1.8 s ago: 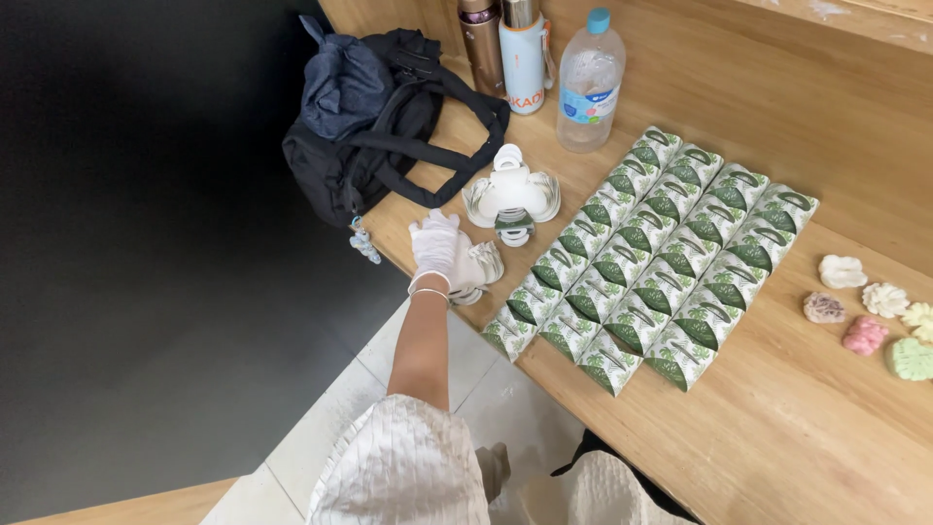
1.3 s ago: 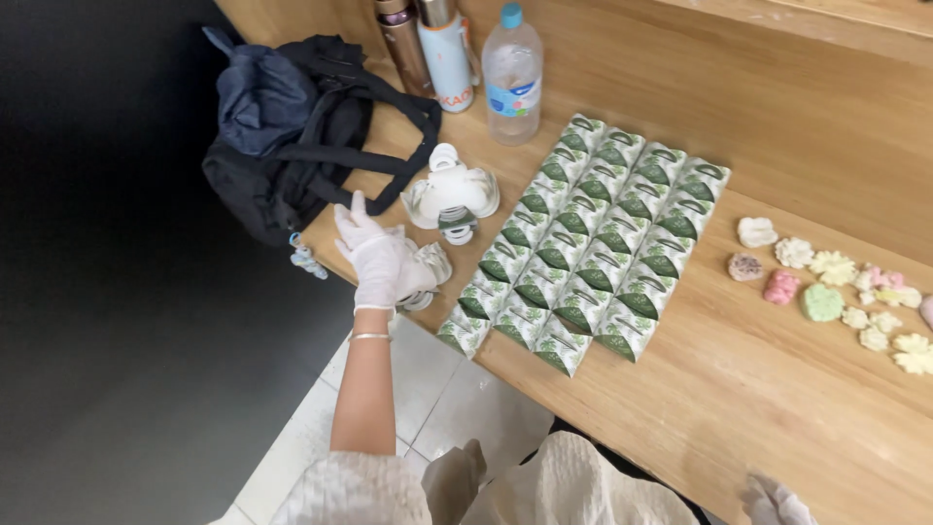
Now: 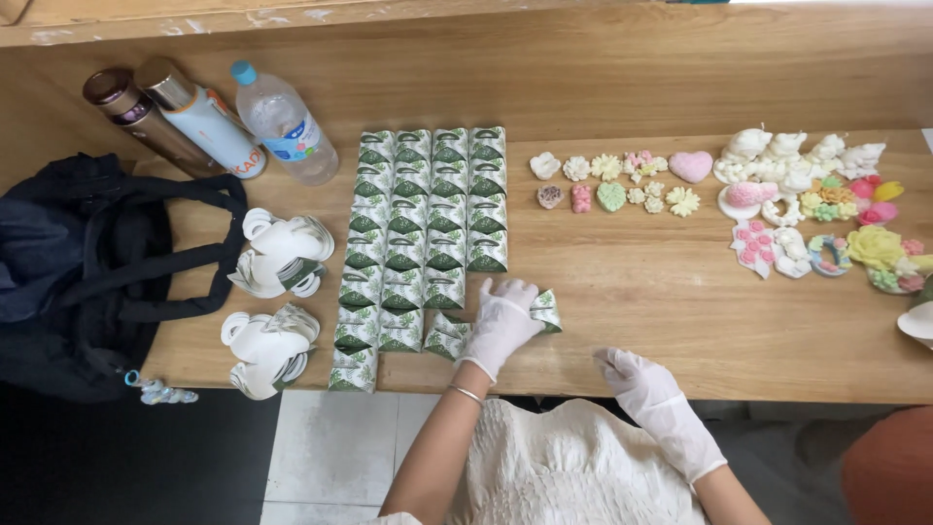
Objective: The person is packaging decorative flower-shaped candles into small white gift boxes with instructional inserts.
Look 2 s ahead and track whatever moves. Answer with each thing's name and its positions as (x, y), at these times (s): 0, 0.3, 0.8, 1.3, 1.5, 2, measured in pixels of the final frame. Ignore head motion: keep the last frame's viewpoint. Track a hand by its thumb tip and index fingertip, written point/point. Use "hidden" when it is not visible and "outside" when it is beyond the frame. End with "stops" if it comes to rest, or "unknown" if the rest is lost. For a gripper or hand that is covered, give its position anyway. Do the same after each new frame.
green leaf-patterned gift box with white interior: (539, 311) (588, 333) (592, 334) (587, 332) (589, 335) (580, 318)
left hand: (540, 329)/(535, 299) (585, 336)/(587, 321) (602, 354)/(594, 301) (595, 351)/(588, 304) (592, 357)/(587, 307) (552, 317)/(563, 295)
right hand: (610, 369)/(601, 359) (580, 340)/(592, 310) (584, 343)/(594, 323) (591, 337)/(593, 336) (612, 328)/(618, 334) (628, 317)/(630, 324)

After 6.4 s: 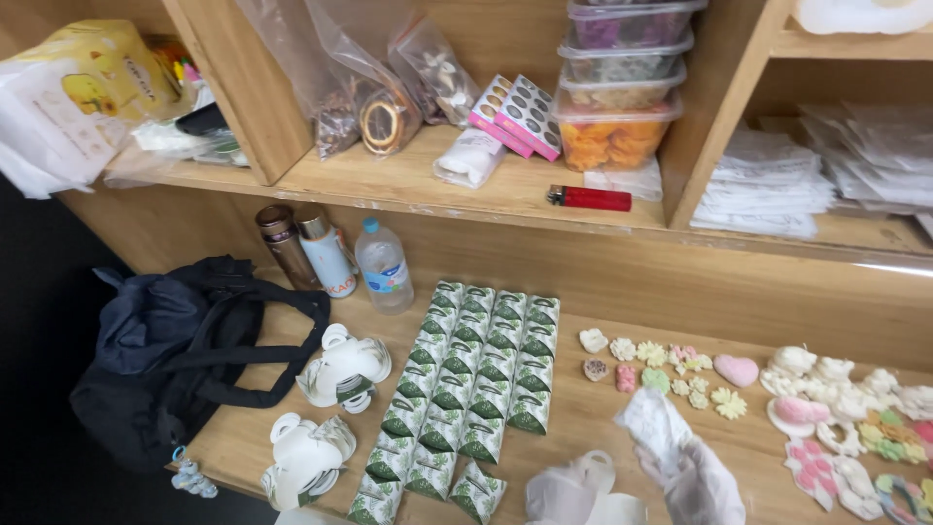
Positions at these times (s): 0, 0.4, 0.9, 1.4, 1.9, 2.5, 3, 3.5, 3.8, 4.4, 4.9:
star-shaped decorated candle: hidden hidden hidden hidden hidden hidden (575, 414) (584, 426) (618, 430) (636, 481) (698, 414)
clear plastic packet with printed insert: (653, 426) (650, 392) (648, 428) (644, 408) (636, 431) (617, 432) (577, 412) (594, 428) (621, 431) (593, 414) (557, 416)
left hand: (571, 475)/(589, 479) (633, 389)/(647, 382) (648, 438)/(653, 412) (636, 424)/(631, 388) (633, 442)/(627, 389) (561, 407)/(607, 425) (565, 394)/(546, 346) (578, 428)/(556, 342) (606, 453)/(606, 355) (533, 390)/(562, 340) (552, 384)/(559, 356)
right hand: (687, 449)/(663, 433) (687, 404)/(675, 395) (675, 412)/(672, 403) (724, 417)/(749, 380) (697, 413)/(685, 398) (663, 453)/(642, 408) (677, 455)/(666, 432) (641, 455)/(612, 438) (651, 468)/(621, 430) (669, 466)/(647, 446) (742, 429)/(708, 397)

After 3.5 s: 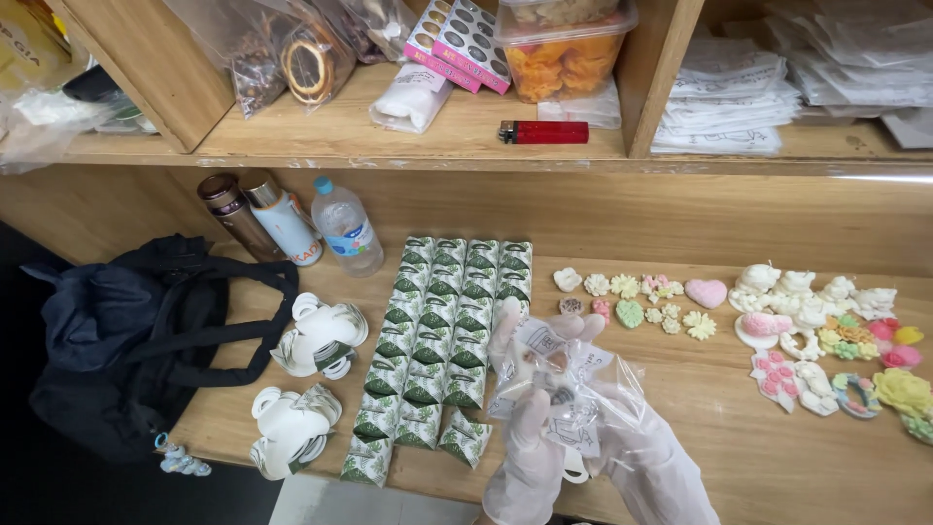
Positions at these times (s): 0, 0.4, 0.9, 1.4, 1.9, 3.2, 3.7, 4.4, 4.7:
star-shaped decorated candle: (551, 385) (583, 386) (610, 430) (663, 359) (635, 384) (617, 411) (627, 417) (599, 360) (570, 365)
clear plastic packet with printed insert: (561, 386) (587, 386) (557, 374) (525, 378) (572, 403) (573, 421) (550, 446) (527, 472) (509, 489)
left hand: (535, 393)/(512, 305) (565, 415)/(566, 312) (492, 358)/(522, 301) (516, 346)/(523, 317) (605, 386)/(606, 370) (594, 384)/(600, 386) (608, 405)/(611, 410) (525, 416)/(539, 422) (498, 444)/(513, 447)
right hand: (613, 405)/(585, 390) (622, 418)/(592, 382) (642, 411)/(620, 395) (708, 369)/(674, 341) (677, 398)/(650, 350) (670, 412)/(665, 411) (661, 422)/(665, 399) (612, 359)/(613, 360) (580, 361)/(586, 361)

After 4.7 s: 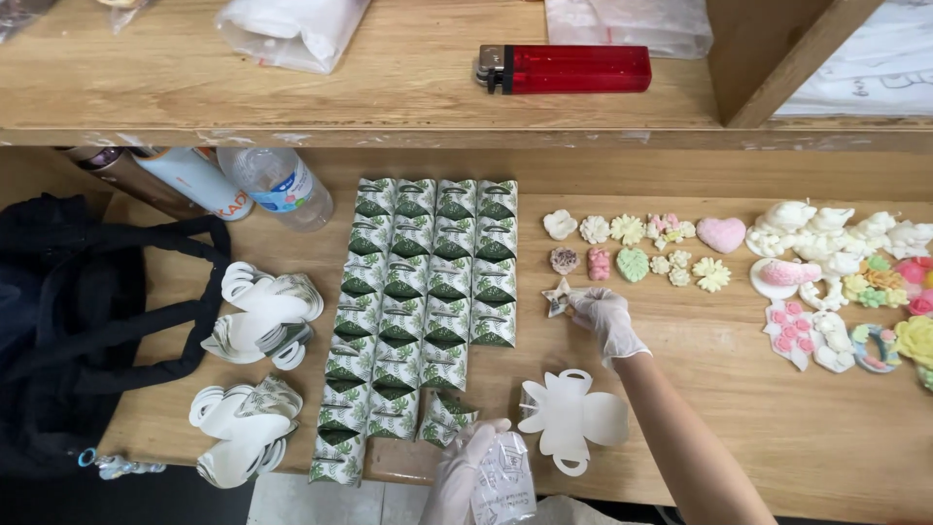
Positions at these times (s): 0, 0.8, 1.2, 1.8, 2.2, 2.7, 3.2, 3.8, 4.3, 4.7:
star-shaped decorated candle: (560, 299) (558, 297) (576, 287) stops
clear plastic packet with printed insert: (503, 478) (513, 471) (543, 445) (648, 458) (706, 426) (708, 453) (662, 507) (643, 507) (617, 500) (845, 408)
left hand: (487, 429)/(504, 425) (500, 427)/(515, 421) (535, 411)/(540, 383) (594, 403)/(611, 396) (619, 463)/(593, 371) (663, 510)/(672, 487) (633, 473)/(645, 450) (598, 442)/(607, 428) (594, 463)/(611, 449) (562, 417)/(543, 358)
right hand: (572, 296)/(579, 295) (566, 293)/(581, 288) (564, 386)/(572, 335) (693, 402)/(662, 392) (761, 393)/(733, 378) (751, 391)/(727, 371) (673, 446)/(671, 437) (667, 446)/(669, 441) (672, 465)/(659, 420) outside

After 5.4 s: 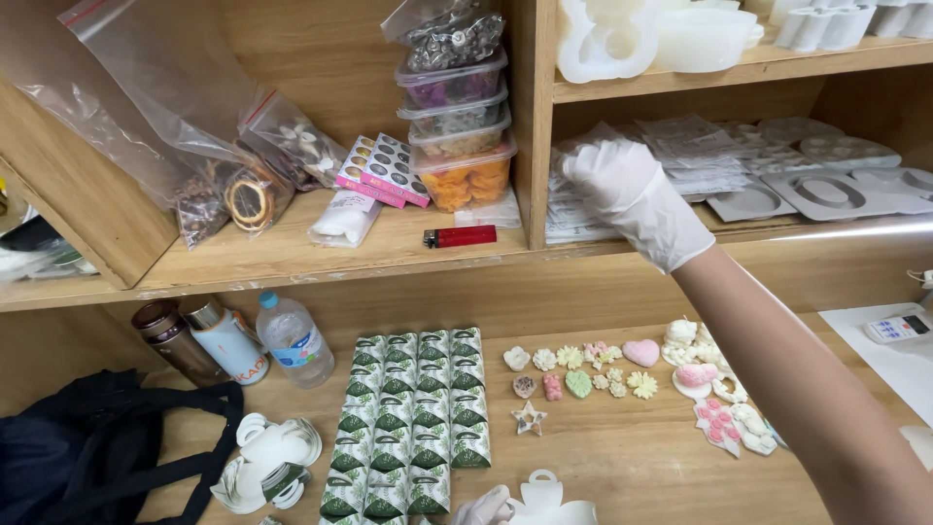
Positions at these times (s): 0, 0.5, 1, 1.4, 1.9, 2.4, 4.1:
green leaf-patterned gift box with white interior: (548, 506) (548, 506) (548, 506) (548, 506) outside outside outside
clear plastic packet with printed insert: (586, 153) (575, 181) (570, 191) (594, 210) hidden hidden hidden
right hand: (583, 169)/(584, 174) (582, 200)/(557, 193) (556, 212)/(551, 180) (673, 234)/(648, 223) (608, 518)/(604, 490) outside/(595, 523) unknown

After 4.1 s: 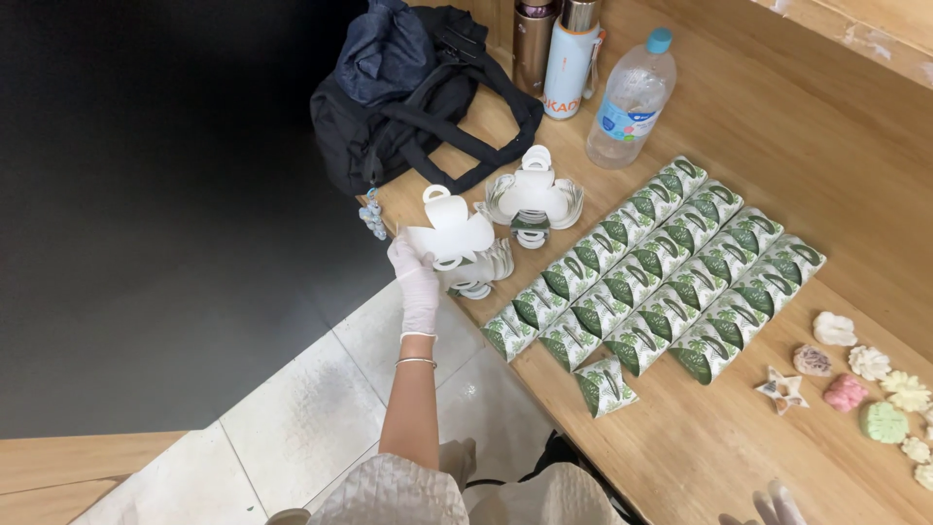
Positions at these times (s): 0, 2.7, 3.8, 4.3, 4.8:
green leaf-patterned gift box with white interior: (450, 232) (467, 255) (470, 267) (472, 258) (485, 254)
left hand: (430, 256)/(404, 224) (433, 247)/(427, 248) (460, 239)/(445, 230) (439, 244)/(432, 253) (469, 269)/(468, 276)

